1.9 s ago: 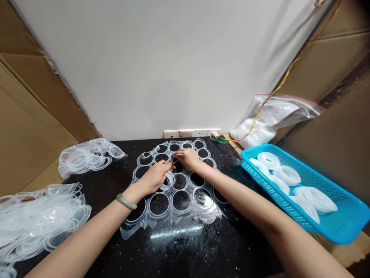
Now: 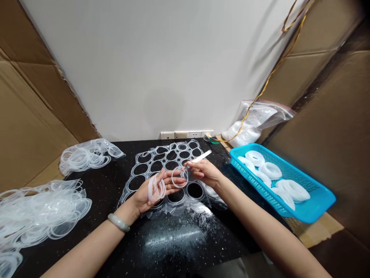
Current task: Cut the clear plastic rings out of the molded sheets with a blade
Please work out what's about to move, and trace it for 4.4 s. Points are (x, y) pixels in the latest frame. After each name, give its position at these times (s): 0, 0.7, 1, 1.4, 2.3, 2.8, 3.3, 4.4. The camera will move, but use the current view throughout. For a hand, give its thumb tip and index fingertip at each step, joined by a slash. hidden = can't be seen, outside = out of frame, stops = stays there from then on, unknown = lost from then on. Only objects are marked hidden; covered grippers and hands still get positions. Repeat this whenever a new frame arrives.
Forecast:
flat metal blade: (200, 158) (199, 160) (199, 160) (198, 162) (197, 167) (189, 138) (191, 140) (176, 141)
bunch of clear plastic rings: (156, 189) (155, 192) (155, 193) (154, 196) outside (157, 166) (150, 155) (165, 160)
left hand: (167, 169)/(181, 172) (168, 173)/(180, 175) (168, 174)/(179, 176) (174, 181)/(177, 180) outside/(16, 199) (158, 158)/(166, 155) (152, 147)/(156, 147) (165, 155)/(171, 156)
right hand: (188, 163)/(185, 166) (187, 165)/(185, 168) (188, 166)/(185, 168) (186, 168)/(184, 171) (181, 176)/(179, 178) (176, 142)/(180, 146) (179, 144)/(182, 147) (168, 149)/(168, 148)

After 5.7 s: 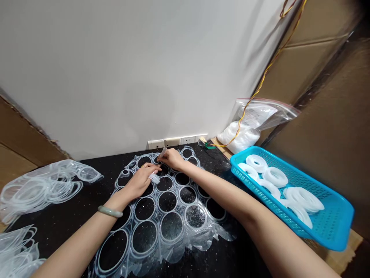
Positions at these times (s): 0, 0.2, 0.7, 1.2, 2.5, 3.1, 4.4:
flat metal blade: (162, 154) (160, 152) (176, 122) (190, 139) (212, 204) (215, 213) (235, 192)
bunch of clear plastic rings: (154, 178) (153, 179) (153, 179) (148, 180) outside outside (191, 232)
single clear plastic ring: (163, 169) (162, 168) (165, 130) (174, 161) hidden hidden hidden
left hand: (155, 171)/(163, 171) (156, 171)/(163, 172) (155, 172)/(163, 172) (156, 168)/(155, 154) (186, 254)/(196, 241) (201, 261)/(208, 248) (198, 217)/(200, 199)
right hand: (158, 161)/(158, 160) (158, 155)/(160, 156) (173, 124)/(172, 126) (170, 150)/(173, 153) (197, 227)/(200, 223) (199, 228)/(199, 231) (217, 206)/(214, 207)

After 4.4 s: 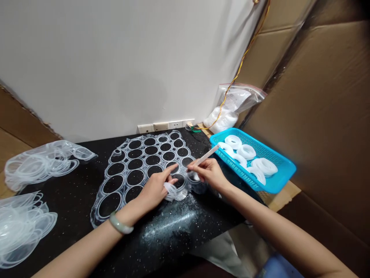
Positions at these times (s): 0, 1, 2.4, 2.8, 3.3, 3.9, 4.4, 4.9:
flat metal blade: (204, 158) (194, 156) (180, 158) (180, 159) (175, 170) (190, 124) (177, 146) (175, 152)
bunch of clear plastic rings: (171, 191) (187, 212) (163, 201) (163, 202) (162, 198) (160, 197) (161, 185) (161, 184)
left hand: (176, 180)/(180, 168) (192, 204)/(195, 204) (169, 187)/(174, 187) (168, 187)/(175, 187) (169, 183)/(174, 189) (167, 183)/(174, 187) (162, 172)/(170, 173) (164, 170)/(171, 173)
right hand: (188, 168)/(189, 171) (184, 164)/(183, 165) (171, 169)/(172, 170) (171, 170)/(172, 171) (171, 172)/(171, 175) (182, 128)/(181, 129) (168, 157)/(169, 159) (167, 160)/(167, 160)

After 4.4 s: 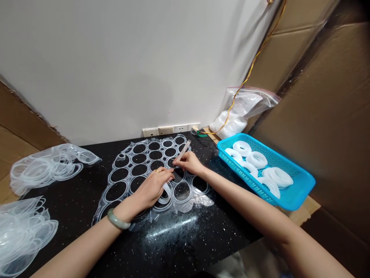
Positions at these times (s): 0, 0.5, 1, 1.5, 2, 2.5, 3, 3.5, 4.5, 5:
flat metal blade: (183, 151) (181, 157) (181, 135) (183, 136) (177, 144) (174, 149) (177, 145) (171, 146) (199, 122) (199, 145)
bunch of clear plastic rings: (165, 193) (166, 192) (166, 191) (163, 178) (163, 176) (163, 175) (164, 176) (163, 175) (157, 163) (164, 179)
single clear plastic ring: hidden hidden hidden hidden hidden hidden (174, 160) (172, 157) (180, 143) (177, 176)
left hand: (167, 179)/(175, 180) (169, 177)/(176, 181) (169, 177)/(177, 180) (166, 167)/(173, 168) (162, 166)/(172, 166) (160, 168)/(171, 167) (157, 172)/(172, 165) (160, 168)/(171, 165) (164, 157)/(165, 157) (177, 168)/(177, 164)
right hand: (173, 163)/(174, 165) (172, 166)/(172, 166) (177, 137)/(176, 139) (173, 141)/(176, 144) (168, 153)/(169, 155) (168, 156)/(167, 156) (168, 153)/(168, 154) (169, 148)/(169, 149) (183, 131)/(185, 134) (181, 160)/(180, 159)

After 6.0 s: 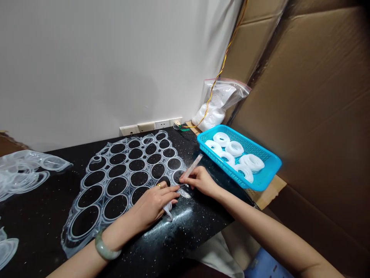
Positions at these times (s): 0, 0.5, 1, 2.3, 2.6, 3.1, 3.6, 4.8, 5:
flat metal blade: (192, 168) (190, 176) (191, 142) (183, 156) (183, 156) (177, 171) (198, 123) (176, 145) (176, 146)
bunch of clear plastic rings: (168, 211) (169, 210) (168, 215) (166, 199) (166, 199) (166, 198) (165, 199) (159, 173) (161, 174)
left hand: (175, 201)/(181, 197) (177, 199)/(182, 197) (177, 205)/(184, 205) (170, 184)/(173, 190) (170, 185)/(175, 191) (164, 188)/(173, 190) (163, 188)/(173, 192) (163, 167)/(168, 169) (165, 168)/(169, 170)
right hand: (179, 181)/(180, 183) (179, 182)/(179, 186) (186, 145)/(185, 147) (173, 168)/(174, 169) (173, 168)/(174, 169) (174, 170)/(173, 173) (190, 125)/(189, 126) (167, 156)/(169, 158) (167, 157)/(168, 158)

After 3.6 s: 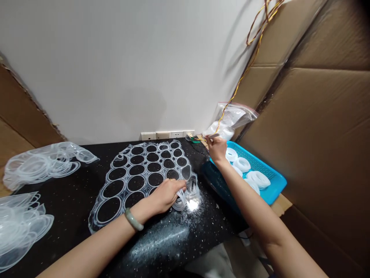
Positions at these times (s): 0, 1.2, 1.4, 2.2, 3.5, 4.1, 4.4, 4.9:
flat metal blade: (212, 137) (190, 154) (190, 154) (196, 133) (184, 143) (183, 146) (181, 148) (177, 152)
bunch of clear plastic rings: (180, 200) (175, 176) (176, 178) (176, 178) (172, 169) stops
left hand: (179, 190)/(187, 194) (179, 171)/(182, 173) (180, 172)/(183, 175) (179, 171)/(184, 171) (170, 163)/(179, 163) (169, 164)/(178, 164) stops
right hand: (205, 137)/(204, 138) (181, 162)/(182, 164) (181, 163)/(181, 164) (190, 136)/(189, 138) (176, 151)/(177, 152) (175, 154)/(175, 154) (175, 154)/(175, 155) (175, 155)/(175, 158)

